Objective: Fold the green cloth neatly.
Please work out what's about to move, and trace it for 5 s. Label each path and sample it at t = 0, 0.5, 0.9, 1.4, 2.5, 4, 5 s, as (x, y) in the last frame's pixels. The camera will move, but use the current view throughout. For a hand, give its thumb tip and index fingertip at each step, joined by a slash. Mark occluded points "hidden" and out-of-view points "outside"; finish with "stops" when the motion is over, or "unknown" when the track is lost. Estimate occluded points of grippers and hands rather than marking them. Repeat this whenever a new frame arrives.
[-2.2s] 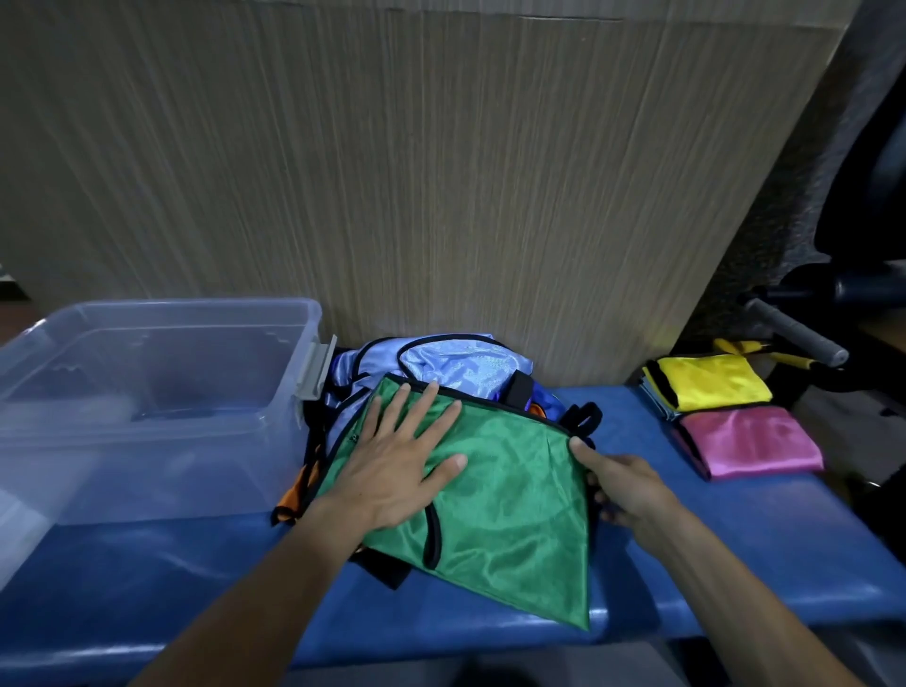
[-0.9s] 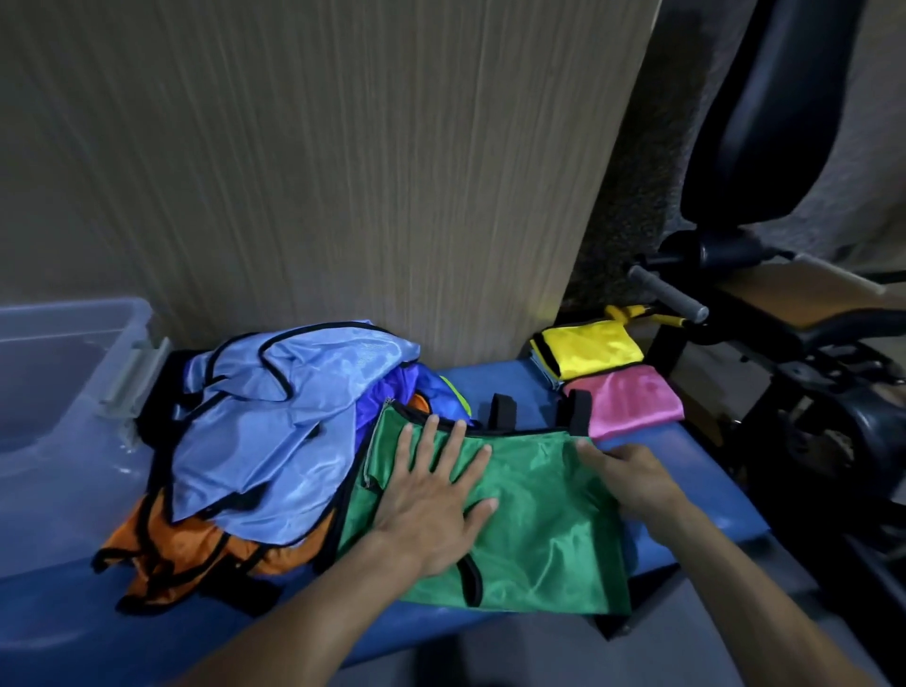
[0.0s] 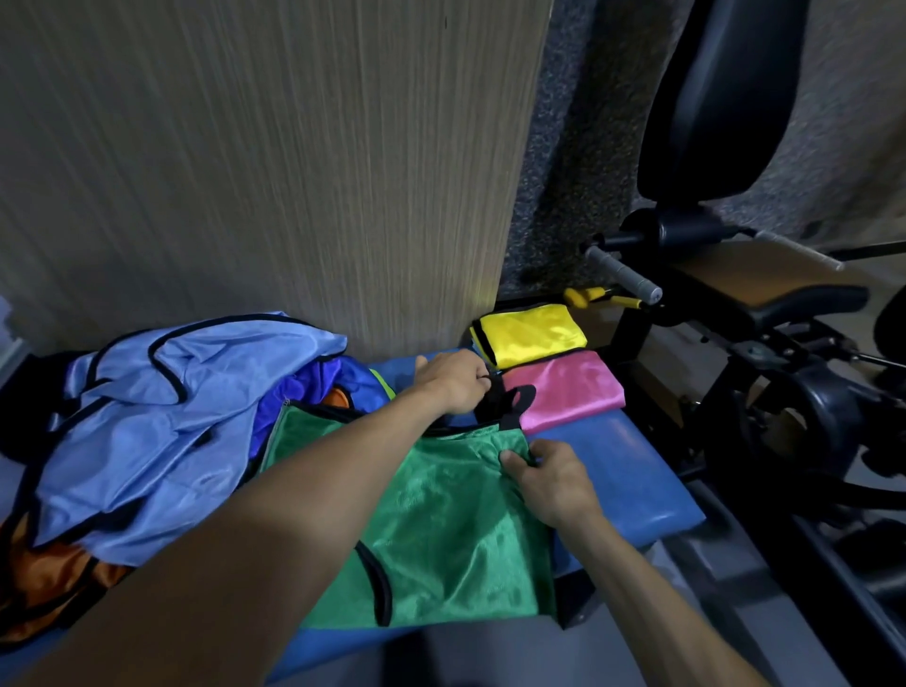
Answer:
green satin cloth with black trim: (422, 527) (417, 524) (405, 514) (424, 518) (311, 514) (371, 497) (416, 465)
left hand: (488, 375)/(479, 387) (518, 388)/(507, 378) (474, 498)/(468, 466) (404, 507)/(411, 444) (288, 446)/(308, 419) (287, 496)/(312, 458) (377, 401)/(374, 381)
right hand: (501, 449)/(518, 470) (499, 447)/(510, 466) (506, 440)/(519, 478) (499, 463)/(502, 469) (300, 595)/(310, 513) (406, 542)/(402, 520) (459, 573)/(465, 523)

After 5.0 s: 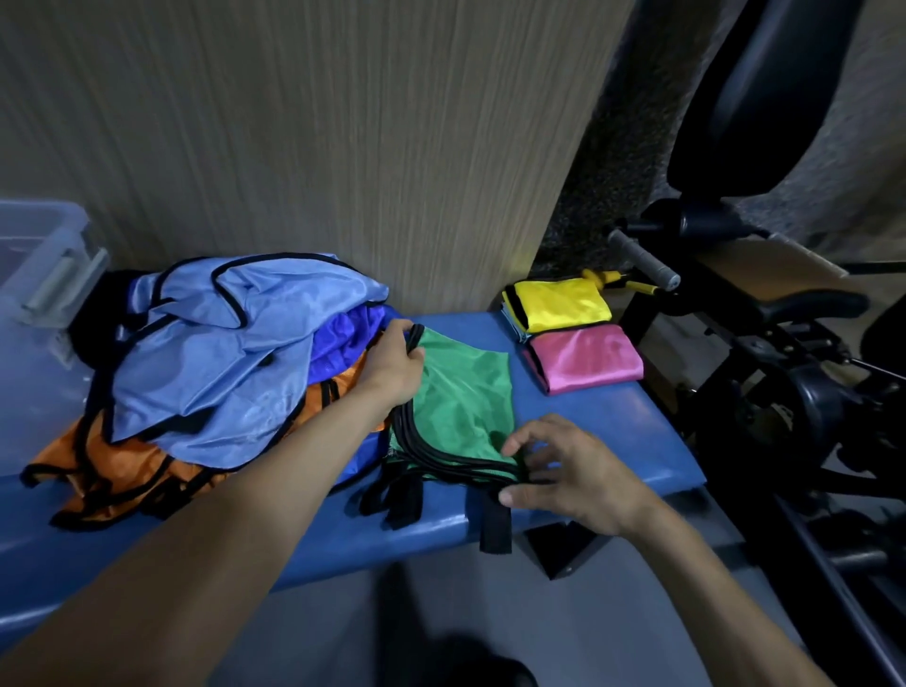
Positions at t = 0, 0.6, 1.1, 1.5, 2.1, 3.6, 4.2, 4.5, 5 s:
left hand: (416, 350)/(413, 331) (404, 351)/(398, 325) (448, 368)/(458, 331) (482, 470)/(499, 440) (482, 468)/(475, 460) (417, 511)/(392, 494) (416, 534)/(418, 518) (417, 437)/(405, 448) (418, 432)/(418, 426)
right hand: (500, 499)/(506, 458) (528, 462)/(534, 457) (534, 533)/(503, 479) (510, 513)/(509, 500) (513, 543)/(489, 505) (464, 461)/(467, 445) (439, 513)/(421, 434) (436, 527)/(418, 443) (477, 526)/(471, 453)

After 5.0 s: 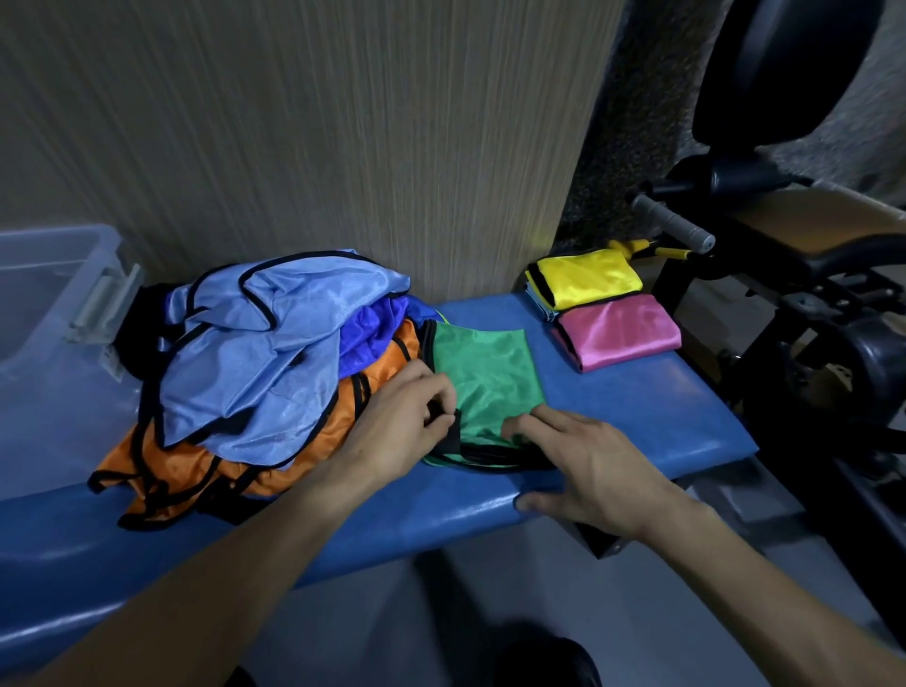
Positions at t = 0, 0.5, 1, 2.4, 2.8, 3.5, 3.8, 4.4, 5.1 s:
green satin cloth with black trim: (486, 394) (483, 386) (522, 445) (498, 446) (493, 444) (494, 441) (491, 442) (494, 440) (516, 432)
left hand: (451, 419)/(451, 412) (443, 461)/(450, 415) (463, 460)/(431, 488) (491, 402)/(484, 397) (469, 411)/(484, 390) (470, 394)/(472, 392) (466, 396)/(468, 397) (456, 383)/(466, 373) (502, 423)/(500, 377)
right hand: (517, 509)/(506, 436) (542, 461)/(515, 425) (572, 462)/(563, 455) (544, 399)/(535, 388) (546, 406)/(536, 392) (540, 395)/(544, 399) (543, 395)/(546, 401) (547, 384)/(558, 401) (535, 375)/(549, 377)

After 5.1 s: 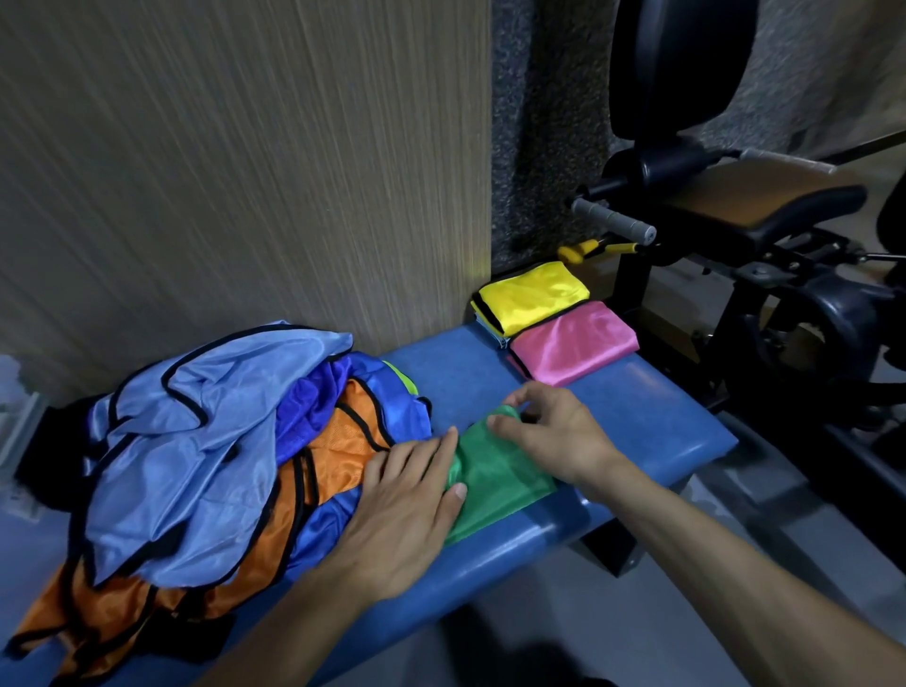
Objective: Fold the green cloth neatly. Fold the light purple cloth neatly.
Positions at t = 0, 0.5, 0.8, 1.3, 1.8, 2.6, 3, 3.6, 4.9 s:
green satin cloth with black trim: (493, 470) (539, 416) (569, 333) (570, 325) stops
light purple satin cloth with black trim: (191, 453) (191, 453) (191, 453) (191, 453) (191, 453) (222, 427) (249, 458) (255, 455) (209, 507)
left hand: (458, 478)/(453, 424) (494, 406)/(511, 384) (539, 319)/(533, 310) (568, 342)/(553, 320) (444, 382)/(446, 358) (193, 481)/(172, 520) (76, 469)/(97, 501) (149, 490)/(115, 522) (167, 529)/(146, 553)
right hand: (488, 416)/(503, 414) (546, 346)/(556, 343) (603, 289)/(623, 268) (592, 317)/(587, 294) (513, 336)/(515, 312) (257, 433)/(238, 390) (308, 457)/(282, 471) (254, 458)/(218, 424) (184, 519)/(228, 530)

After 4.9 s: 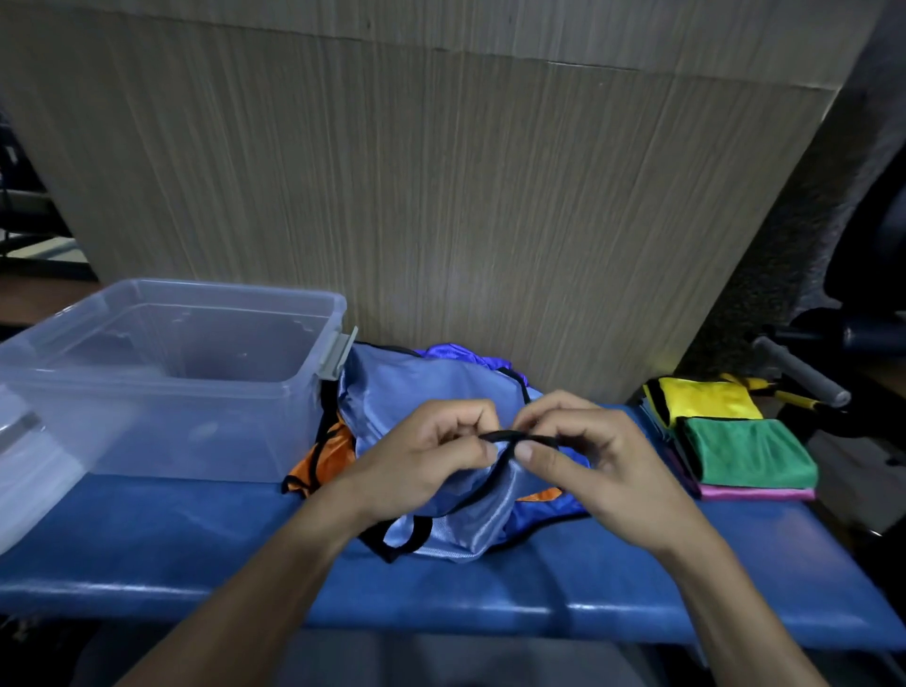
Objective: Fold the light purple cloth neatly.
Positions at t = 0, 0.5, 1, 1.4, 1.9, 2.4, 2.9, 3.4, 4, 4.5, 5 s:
light purple satin cloth with black trim: (439, 453) (439, 460) (433, 485) (560, 344) (583, 437) (388, 442) (388, 487) (386, 498) (394, 504) (398, 506) (389, 516)
left hand: (495, 450)/(478, 458) (511, 457)/(506, 448) (447, 381)/(450, 397) unknown
right hand: (517, 448)/(533, 469) (498, 435)/(529, 460) (491, 467)/(537, 494) unknown

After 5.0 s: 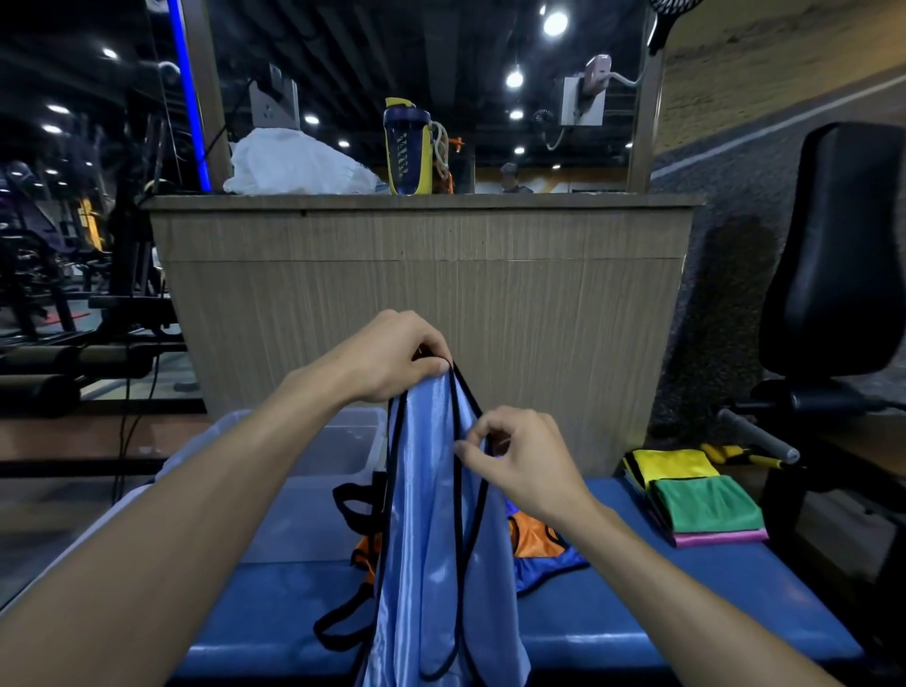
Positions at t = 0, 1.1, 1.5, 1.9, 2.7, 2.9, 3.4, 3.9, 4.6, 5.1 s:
light purple satin cloth with black trim: (442, 545) (466, 536) (501, 544) (484, 535) (504, 542) (508, 529) (503, 537) (483, 538) (458, 550) (426, 564)
left hand: (447, 360)/(453, 365) (460, 352)/(459, 357) (417, 339)/(418, 342) (401, 326)/(404, 332) (365, 361)/(371, 364) (343, 369)/(355, 367) (346, 366)/(343, 374) (323, 374)/(326, 399) (449, 387)/(449, 402) (419, 383)/(433, 391)
right hand: (455, 445)/(469, 454) (479, 453)/(539, 472) (550, 474)/(597, 478) (594, 465)/(642, 477) (661, 364)/(665, 381) (692, 341)/(683, 346) (675, 360)/(666, 356) (680, 377)/(676, 397) (457, 387)/(457, 400) (423, 396)/(437, 394)

